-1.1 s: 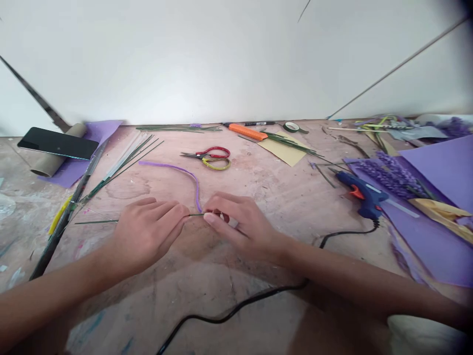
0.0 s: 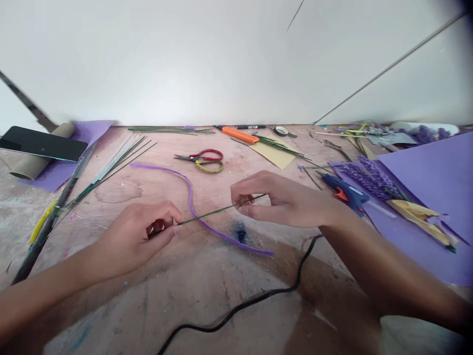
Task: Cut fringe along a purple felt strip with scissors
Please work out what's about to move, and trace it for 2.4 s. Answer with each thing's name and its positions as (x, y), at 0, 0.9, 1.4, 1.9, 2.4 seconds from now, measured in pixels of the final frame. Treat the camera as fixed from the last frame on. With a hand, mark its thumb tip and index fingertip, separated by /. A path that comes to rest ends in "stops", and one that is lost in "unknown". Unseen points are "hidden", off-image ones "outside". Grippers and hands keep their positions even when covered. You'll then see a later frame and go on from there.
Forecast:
thin green floral wire stem: (191, 221) (180, 227) (184, 243) (177, 225) (176, 223)
left hand: (174, 225)/(178, 229) (181, 226)/(182, 228) (186, 238)/(164, 257) (180, 228)/(178, 228) (174, 223)/(177, 228)
right hand: (238, 208)/(254, 216) (201, 224)/(212, 236) (204, 238)/(201, 238) (201, 229)/(214, 245) (198, 227)/(205, 237)

